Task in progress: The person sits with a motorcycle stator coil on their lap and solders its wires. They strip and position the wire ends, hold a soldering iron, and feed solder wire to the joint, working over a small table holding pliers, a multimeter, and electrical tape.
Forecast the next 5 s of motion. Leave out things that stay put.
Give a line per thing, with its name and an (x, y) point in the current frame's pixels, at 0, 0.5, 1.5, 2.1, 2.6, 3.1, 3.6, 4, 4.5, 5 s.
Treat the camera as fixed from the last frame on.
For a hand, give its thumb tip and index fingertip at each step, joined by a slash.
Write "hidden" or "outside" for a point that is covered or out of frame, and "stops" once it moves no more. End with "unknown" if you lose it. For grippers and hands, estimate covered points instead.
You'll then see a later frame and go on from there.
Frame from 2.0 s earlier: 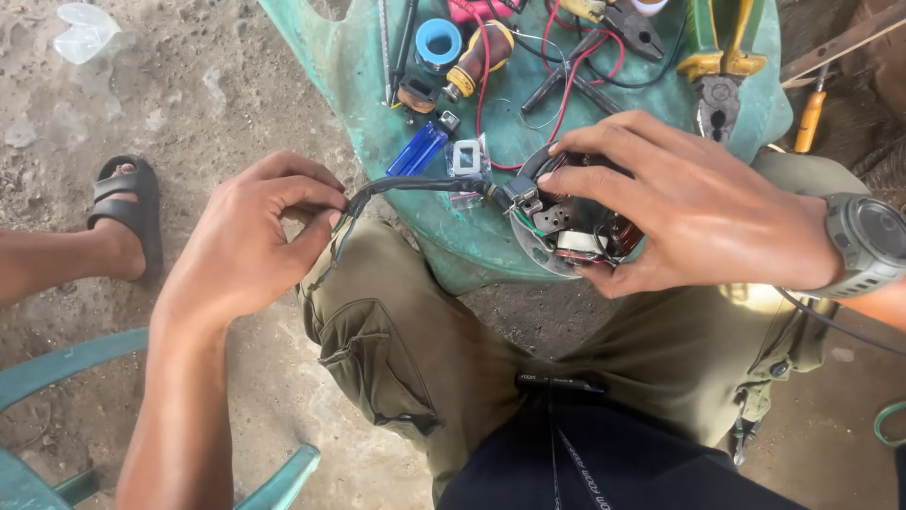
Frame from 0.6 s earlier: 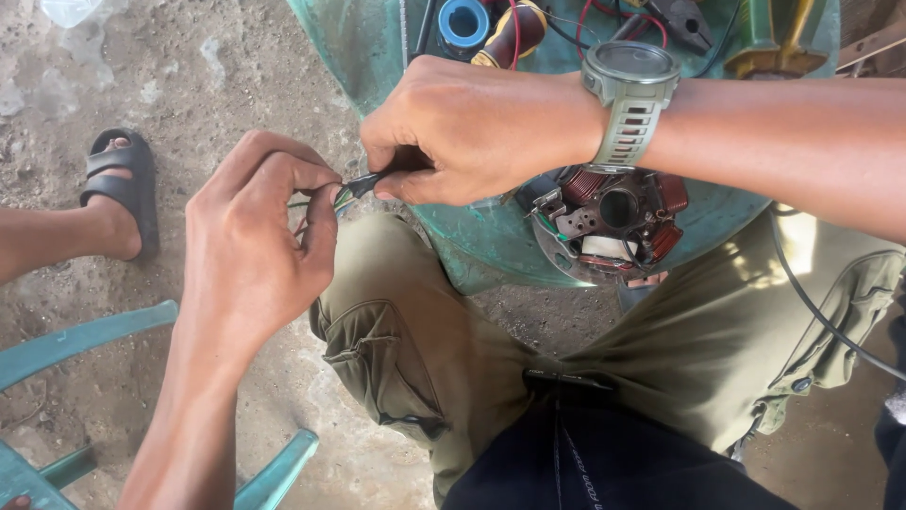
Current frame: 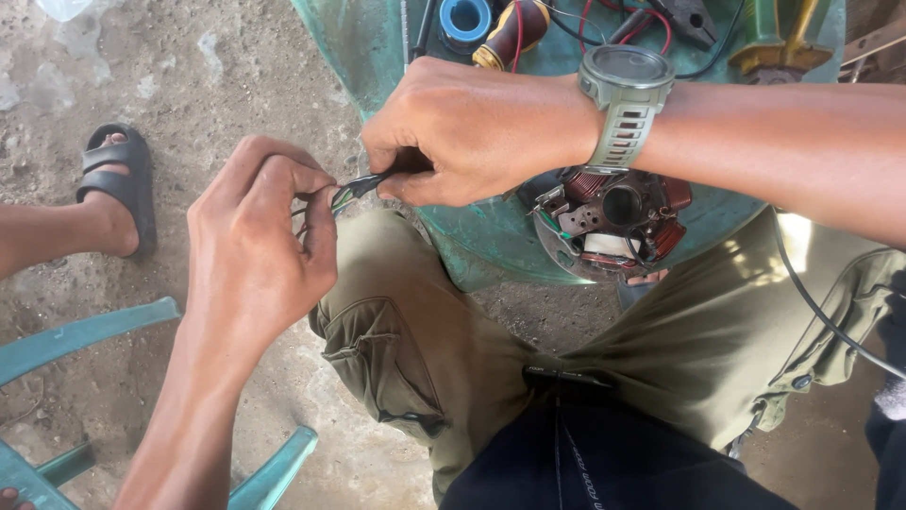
round stator plate with copper coils: (612, 211) (612, 211) (612, 211) (612, 211) (612, 211) (603, 216) (603, 212) (606, 210) (662, 158) (680, 156)
black-sleeved harness with colored wires: (368, 181) (372, 182) (376, 185) (379, 192) (394, 166) (403, 151) (403, 151) (403, 151) (400, 178) (423, 239)
small black pickup coil with green wire: (542, 190) (542, 190) (542, 190) (542, 190) (541, 191) (540, 191) (540, 189) (548, 196) (576, 107) (587, 112)
left hand: (313, 192)/(316, 191) (314, 190)/(312, 190) (289, 207)/(334, 195) (325, 194)/(340, 211) (346, 200)/(353, 188) (453, 233)/(423, 210) (534, 273)/(533, 247) (531, 224)/(520, 181) (605, 217)/(570, 169) (603, 184)/(622, 174)
right hand: (386, 191)/(411, 179) (391, 188)/(411, 179) (391, 200)/(408, 178) (391, 206)/(407, 187) (419, 176)/(421, 154) (580, 294)/(602, 257) (568, 254)/(596, 248) (579, 264)/(600, 241) (668, 238)/(706, 128) (700, 225)/(720, 130)

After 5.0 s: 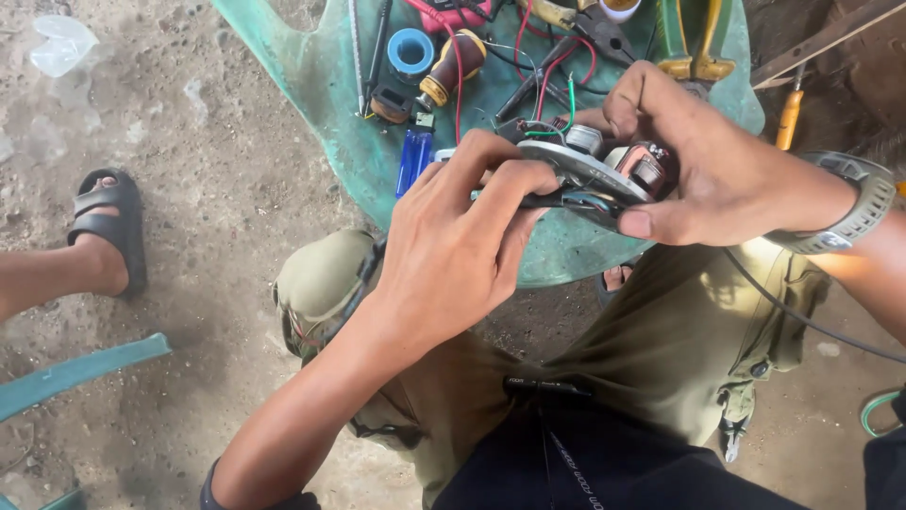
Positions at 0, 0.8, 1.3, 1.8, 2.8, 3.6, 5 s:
round stator plate with copper coils: (603, 166) (606, 178) (605, 195) (611, 205) (622, 190) (629, 198) (627, 204)
black-sleeved harness with colored wires: (377, 255) (386, 238) (393, 230) (388, 263) (374, 231) (370, 176) (371, 172)
small black pickup coil with green wire: (517, 131) (519, 142) (504, 161) (521, 166) (572, 137) (578, 138) (586, 134)
left hand: (529, 194)/(543, 185) (526, 194)/(548, 192) (527, 210)/(550, 213) (549, 233)/(538, 266) (634, 281)/(598, 228) (588, 235)/(567, 217) (587, 238)/(557, 229)
right hand: (622, 226)/(633, 141) (628, 229)/(652, 165) (625, 244)/(608, 226) (616, 268)/(611, 238) (645, 249)/(642, 210) (616, 239)/(669, 241) (621, 240)/(663, 241)

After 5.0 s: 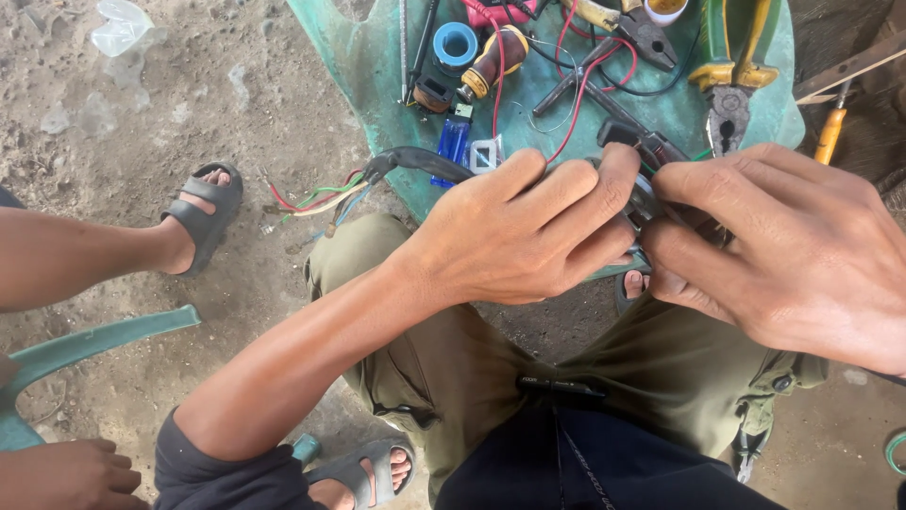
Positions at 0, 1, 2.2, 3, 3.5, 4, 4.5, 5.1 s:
round stator plate with copper coils: (654, 203) (648, 201) (648, 199) (647, 200) (639, 195) (643, 183) stops
black-sleeved harness with colored wires: (411, 156) (408, 156) (409, 153) (415, 150) (404, 165) (405, 175) stops
small black pickup coil with green wire: (619, 133) (607, 131) (609, 124) (608, 121) (584, 148) (596, 134) stops
left hand: (614, 229)/(584, 221) (619, 220)/(579, 216) (610, 211)/(571, 221) (620, 219)/(575, 228) (602, 200)/(580, 226) (605, 203)/(563, 219) (608, 206)/(565, 208) (596, 199)/(560, 214)
right hand: (646, 238)/(688, 242) (657, 227)/(666, 227) (642, 251)/(670, 224) (633, 253)/(691, 231) (643, 240)/(668, 221) (663, 243)/(663, 208) (669, 232)/(673, 213) (663, 238)/(674, 213)

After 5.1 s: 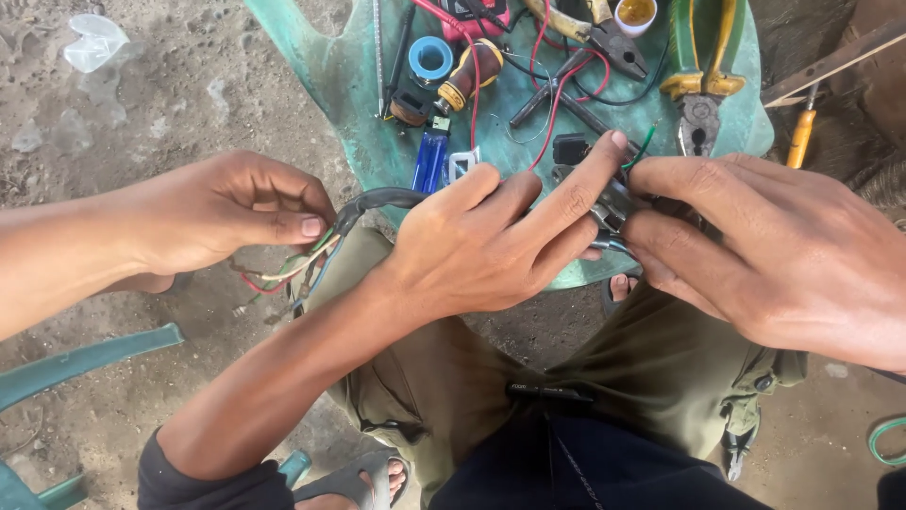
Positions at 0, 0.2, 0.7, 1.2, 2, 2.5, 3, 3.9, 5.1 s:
round stator plate with copper coils: (623, 201) (613, 202) (599, 205) (589, 205) (625, 211) (615, 247) (595, 255) (568, 208) (553, 187)
black-sleeved harness with colored wires: (382, 197) (367, 211) (339, 225) (324, 239) (371, 220) (370, 241) (361, 261) hidden (333, 303)
small black pickup coil with green wire: (571, 150) (562, 149) (551, 149) (542, 150) (557, 169) (528, 207) (510, 226) (478, 205) (489, 245)
left hand: (572, 214)/(538, 229) (566, 217)/(539, 228) (570, 228)/(527, 234) (554, 232)/(523, 237) (596, 268)/(533, 252) (573, 299)/(541, 261) (548, 316)/(521, 280) (495, 248)/(460, 201) (496, 259)/(484, 224)
right hand: (640, 249)/(650, 225) (634, 248)/(639, 223) (615, 259)/(622, 227) (611, 248)/(616, 225) (643, 276)/(640, 234) (633, 348)/(602, 169) (605, 356)/(575, 165) (572, 294)/(560, 145) (605, 262)/(520, 141)

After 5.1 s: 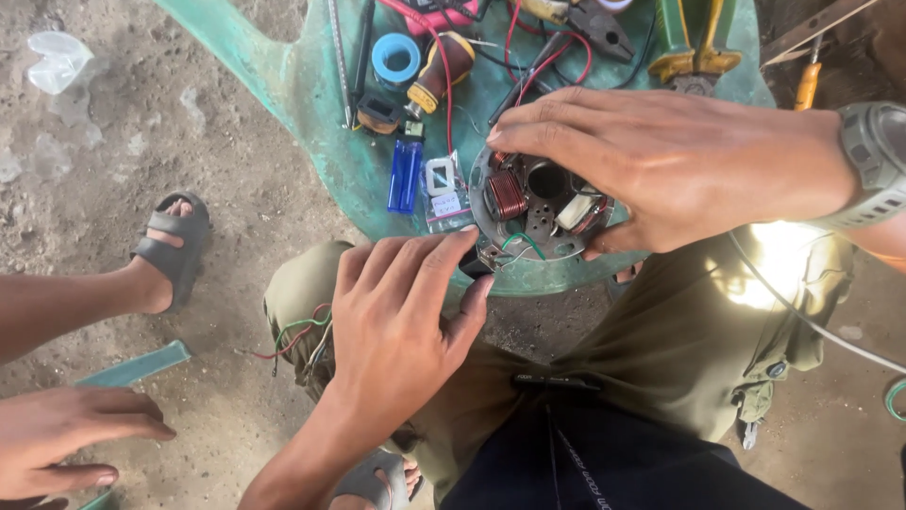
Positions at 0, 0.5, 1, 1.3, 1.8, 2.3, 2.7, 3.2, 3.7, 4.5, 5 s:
black-sleeved harness with colored wires: (323, 329) (374, 286) stops
small black pickup coil with green wire: (478, 259) (512, 290) (530, 301) (538, 301) (543, 301) (550, 302) stops
left hand: (487, 273)/(472, 238) (526, 300)/(501, 272) (543, 316)/(516, 284) (549, 321)/(524, 289) (553, 319)/(529, 291) (561, 324)/(540, 292) (561, 325)/(539, 292) (561, 325)/(539, 292) (563, 320)/(540, 292) (568, 318)/(542, 295) (572, 321)/(541, 293)

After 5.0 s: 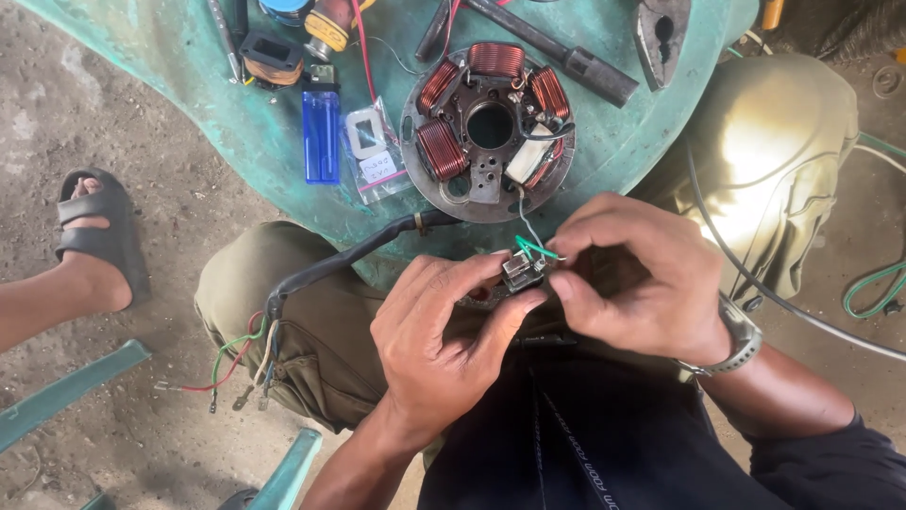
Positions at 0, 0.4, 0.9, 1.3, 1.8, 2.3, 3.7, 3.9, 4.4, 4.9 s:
left hand: (542, 287)/(503, 260) (535, 281)/(505, 259) (544, 299)/(508, 260) (535, 298)/(505, 260) (529, 289)/(506, 250) (534, 292)/(504, 253) (533, 294)/(520, 257) (527, 298)/(512, 256) (504, 293)/(501, 251) (489, 287)/(499, 243)
right hand: (550, 277)/(559, 245) (560, 267)/(551, 270) (552, 261)/(564, 257) (545, 281)/(560, 264) (557, 264)/(555, 275) (549, 263)/(567, 258) (557, 247)/(570, 248) (552, 252)/(566, 250) (558, 254)/(558, 248) (552, 260)/(547, 242)

